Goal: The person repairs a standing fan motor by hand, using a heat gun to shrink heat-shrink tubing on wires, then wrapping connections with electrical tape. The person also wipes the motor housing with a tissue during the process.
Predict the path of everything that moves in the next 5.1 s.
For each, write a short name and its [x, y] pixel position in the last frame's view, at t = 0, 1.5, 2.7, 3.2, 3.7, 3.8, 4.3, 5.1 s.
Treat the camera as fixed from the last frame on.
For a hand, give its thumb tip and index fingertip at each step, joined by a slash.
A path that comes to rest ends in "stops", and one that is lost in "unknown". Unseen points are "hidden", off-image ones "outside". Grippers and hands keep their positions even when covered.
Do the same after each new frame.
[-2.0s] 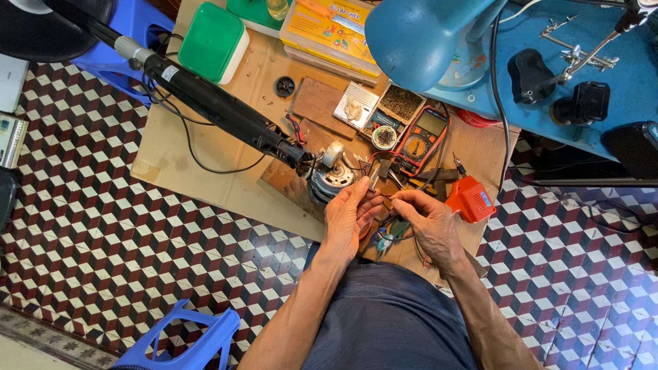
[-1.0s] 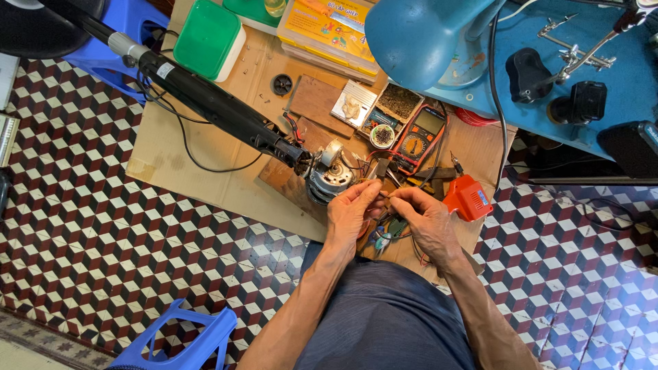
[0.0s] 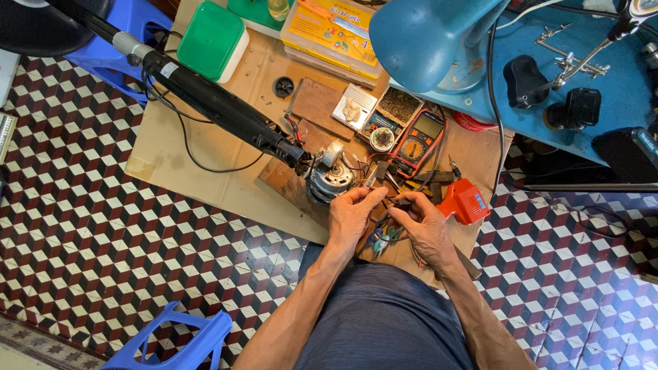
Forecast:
thin motor lead wires: [389, 199] [379, 179] [375, 185] [378, 184] [380, 185] stops
left hand: [381, 190]/[381, 196] [371, 182]/[369, 175] [371, 185]/[371, 182] [374, 185]/[373, 180] [376, 187]/[377, 181] [376, 187]/[377, 182] [377, 188]/[379, 186] [379, 191]/[380, 190]
right hand: [394, 211]/[395, 201] [393, 192]/[393, 192] [383, 191]/[381, 190] [385, 188]/[381, 190] [386, 189]/[381, 190] [386, 189]/[381, 191] [386, 190]/[386, 180] [388, 182]/[392, 193]

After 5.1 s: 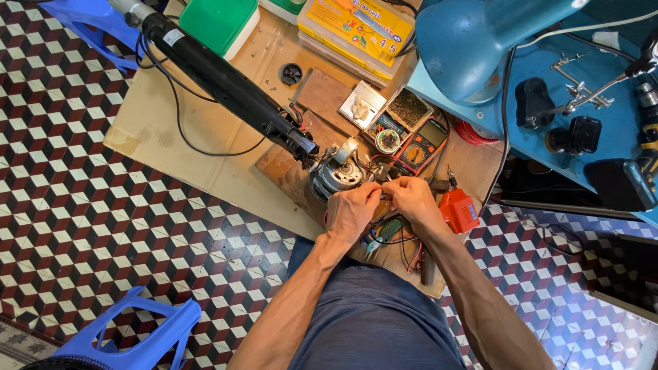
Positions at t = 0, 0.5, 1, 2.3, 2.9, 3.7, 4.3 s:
right hand: [386, 182]/[388, 193] [390, 195]/[385, 186] [391, 195]/[385, 186] [396, 201]/[386, 188] [395, 199]/[398, 189] [396, 198]/[387, 187] [387, 188]/[389, 195]

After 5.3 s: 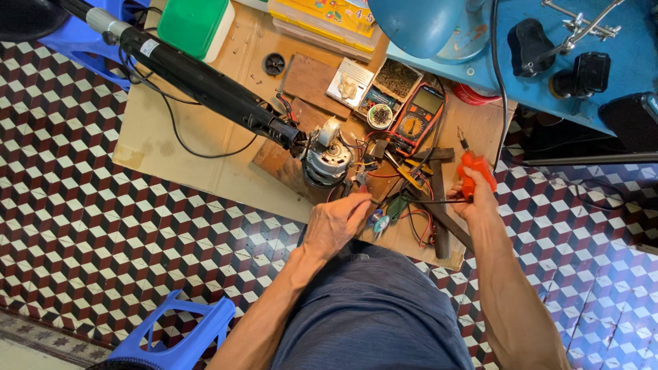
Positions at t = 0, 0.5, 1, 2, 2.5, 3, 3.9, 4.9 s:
orange soldering gun: [476, 173] [532, 226] [469, 202] [423, 202] [424, 189] [407, 127] [408, 130] [410, 97]
small teal solder spool: [380, 224] [368, 240] [373, 232] [374, 221] [368, 205] [361, 189] stops
left hand: [364, 209]/[364, 198] [367, 227]/[355, 220] [363, 252]/[361, 249] [359, 199]/[363, 195] [356, 189]/[357, 181] [358, 201]/[361, 197] [356, 190]/[360, 186] [355, 186]/[360, 182]
right hand: [466, 167]/[465, 176] [475, 212]/[487, 201] [430, 209]/[431, 199] [397, 216]/[403, 226] [398, 204]/[404, 206] [385, 143]/[390, 148] [385, 146]/[390, 152] [388, 115]/[393, 125]

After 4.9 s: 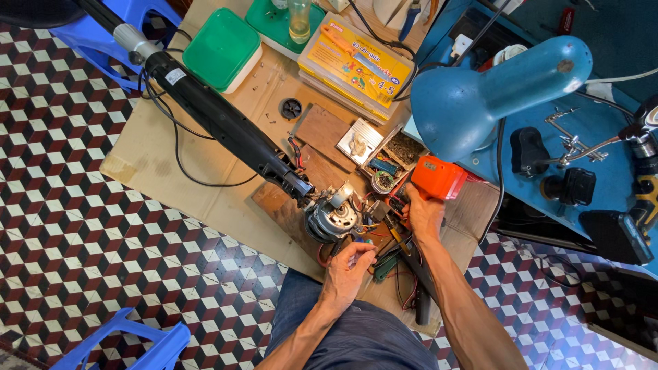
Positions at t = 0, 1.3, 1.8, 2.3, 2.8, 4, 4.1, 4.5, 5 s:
orange soldering gun: [437, 179] [452, 277] [440, 285] [440, 285] [438, 281] stops
left hand: [371, 254]/[375, 249] [365, 241]/[368, 241] stops
right hand: [408, 185]/[409, 193] [419, 280]/[423, 273] [404, 286]/[416, 267] [405, 287]/[419, 264] [405, 285]/[410, 278] [406, 287]/[409, 287] stops

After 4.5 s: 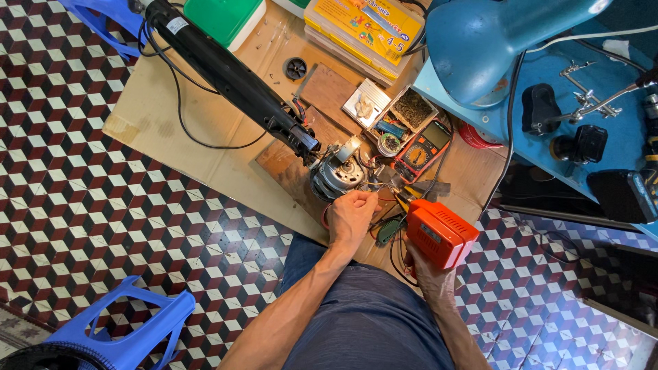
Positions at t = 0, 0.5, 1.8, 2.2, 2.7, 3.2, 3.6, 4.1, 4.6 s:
orange soldering gun: [441, 233] [441, 233] [439, 232] [439, 233] [441, 233] [447, 231] [469, 217] [464, 198] [450, 194]
small teal solder spool: hidden hidden hidden hidden hidden hidden [357, 197] [372, 200] [366, 201]
left hand: [376, 194]/[375, 199] [375, 195]/[375, 199] [377, 192]/[377, 196] [377, 192]/[378, 195] [375, 198]/[375, 201] [375, 200]/[375, 203] [383, 211]/[383, 206] [396, 220]/[397, 210] [396, 219]/[400, 202]
right hand: [408, 240]/[411, 242] [407, 239]/[410, 242] [406, 240]/[409, 243] [406, 239]/[410, 236] [408, 239]/[412, 236] [411, 236]/[415, 236] [444, 215]/[434, 216] [451, 184]/[444, 186] [441, 229]/[444, 227]

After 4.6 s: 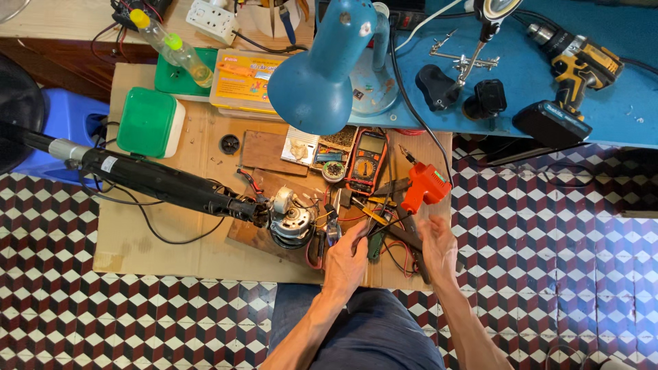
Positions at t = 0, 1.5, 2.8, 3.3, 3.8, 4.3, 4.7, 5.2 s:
thin motor lead wires: [329, 217] [329, 234] stops
left hand: [366, 238]/[364, 221] [319, 254]/[322, 242] [321, 221]/[325, 224] stops
right hand: [423, 223]/[429, 217] [336, 243]/[345, 234] [340, 231]/[340, 226] [334, 233]/[334, 223] [332, 228]/[333, 220] [329, 225]/[330, 221] [337, 232]/[337, 226] [336, 232]/[335, 226]

